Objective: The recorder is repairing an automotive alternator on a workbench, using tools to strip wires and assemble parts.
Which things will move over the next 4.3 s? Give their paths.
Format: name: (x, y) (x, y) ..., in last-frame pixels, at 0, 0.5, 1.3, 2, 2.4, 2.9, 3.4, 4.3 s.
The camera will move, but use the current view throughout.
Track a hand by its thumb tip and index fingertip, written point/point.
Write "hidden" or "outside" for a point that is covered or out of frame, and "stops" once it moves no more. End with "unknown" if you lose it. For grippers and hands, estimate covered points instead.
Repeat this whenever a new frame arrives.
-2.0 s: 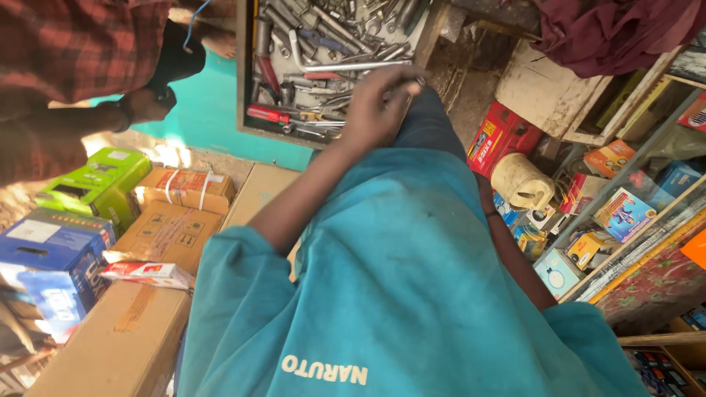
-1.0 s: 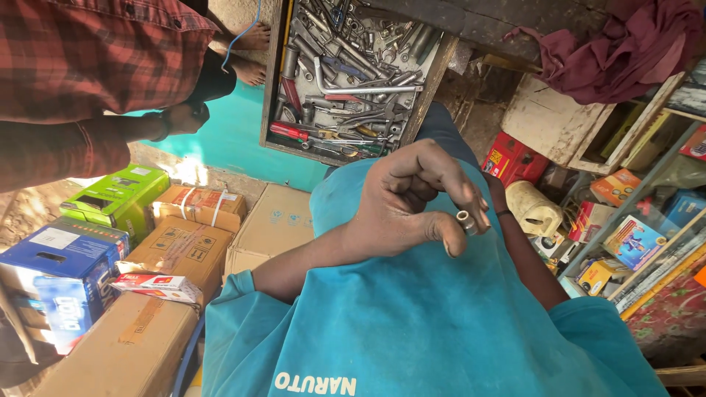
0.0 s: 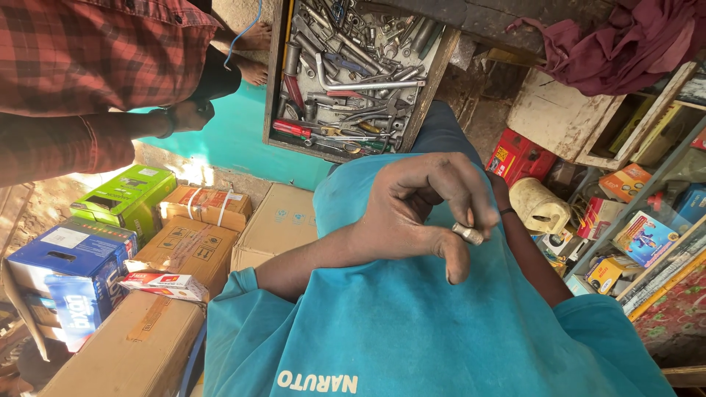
small chrome socket: (468, 233) (473, 241) (447, 146) (508, 104) (533, 99) hidden hidden hidden
T-handle socket wrench: hidden hidden hidden (594, 122) (611, 111) outside outside outside
left hand: (456, 268)/(458, 221) (481, 290)/(464, 232) (449, 152)/(437, 134) (503, 111)/(503, 89) (530, 104)/(525, 89) outside outside outside
right hand: (467, 178)/(455, 179) (474, 175)/(463, 178) (492, 157)/(490, 152) (648, 132)/(609, 105) (671, 117)/(631, 93) outside outside outside

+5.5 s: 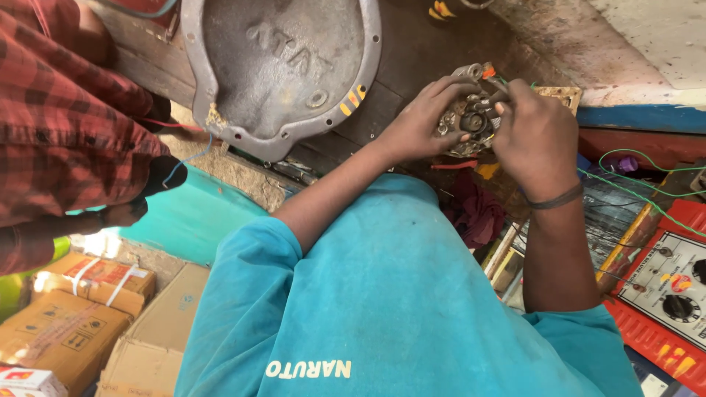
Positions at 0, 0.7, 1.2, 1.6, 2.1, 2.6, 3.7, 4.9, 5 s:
T-handle socket wrench: (499, 88) (492, 102) (490, 103) (489, 100) (487, 92) (491, 94) (505, 205) (430, 209) (424, 213)
automotive alternator: (468, 119) (470, 116) (470, 116) (469, 117) (468, 118) (471, 116) (454, 132) (433, 143) (433, 143)
left hand: (464, 139)/(475, 90) (468, 135)/(477, 88) (468, 133)/(476, 87) (466, 133)/(473, 85) (465, 136)/(471, 88) (466, 134)/(474, 87) (438, 155)/(440, 120) (288, 162)/(278, 180) (270, 164)/(271, 183)
right hand: (499, 105)/(507, 104) (496, 112)/(484, 101) (492, 109)/(478, 100) (496, 107)/(476, 100) (495, 106)/(481, 96) (496, 108)/(485, 97) (495, 185)/(494, 177) (429, 207)/(422, 198) (427, 209)/(422, 203)

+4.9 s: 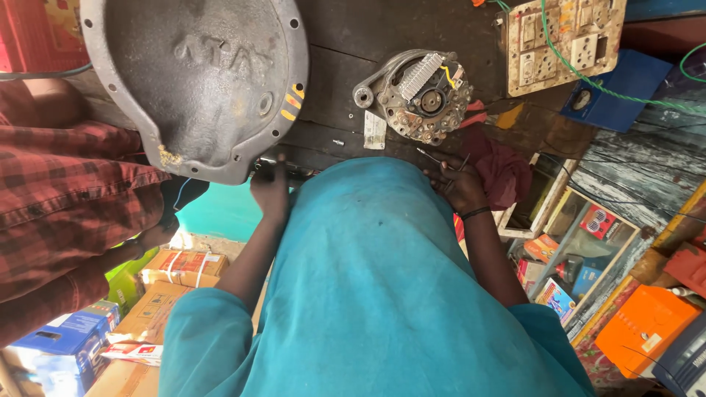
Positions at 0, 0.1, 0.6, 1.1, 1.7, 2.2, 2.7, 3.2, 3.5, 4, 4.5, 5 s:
small chrome socket: (421, 151) (417, 158) hidden hidden hidden hidden (400, 173) hidden hidden hidden hidden hidden
T-handle socket wrench: (443, 165) (439, 170) (445, 215) (437, 282) (435, 272) (444, 226) (425, 187) (393, 224) (402, 224) (403, 231) hidden hidden
wooden tool drawer: (287, 170) (284, 171) (278, 164) (305, 183) (306, 170) (303, 182) (304, 188) stops
left hand: (282, 157)/(280, 176) (269, 162)/(277, 178) (272, 149)/(271, 175) (280, 171)/(283, 168) (296, 195)/(295, 193) (296, 219)/(287, 211) (289, 234)/(284, 226) (291, 235)/(285, 226) (289, 233)/(281, 225) (288, 231)/(283, 222) (288, 208)/(248, 214) (302, 180)/(276, 149)
right hand: (441, 164)/(433, 155) (441, 166)/(434, 160) (440, 223)/(429, 225) (440, 288)/(428, 284) (437, 273)/(423, 272) (438, 218)/(432, 209) (428, 186)/(423, 178) (388, 222)/(379, 219) (401, 222)/(392, 218) (403, 230)/(393, 225) (406, 235)/(397, 229) (416, 247)/(408, 240)

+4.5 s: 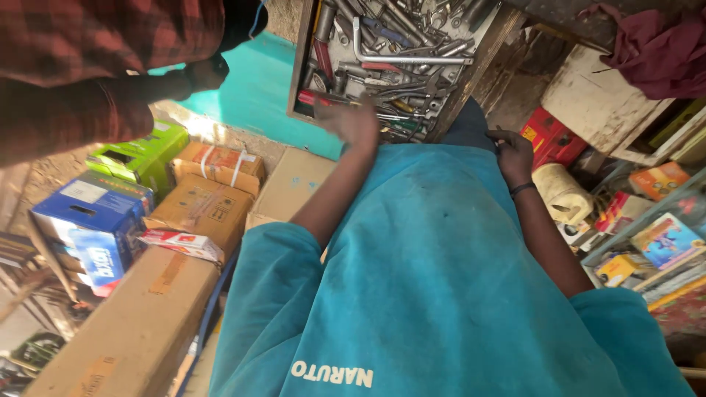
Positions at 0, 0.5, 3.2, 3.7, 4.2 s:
left hand: (365, 93)/(314, 98) (382, 57)/(356, 6) unknown
right hand: (499, 143)/(489, 134) (503, 159)/(494, 150) (514, 165)/(506, 158) (509, 166)/(502, 160) (500, 172)/(492, 164)

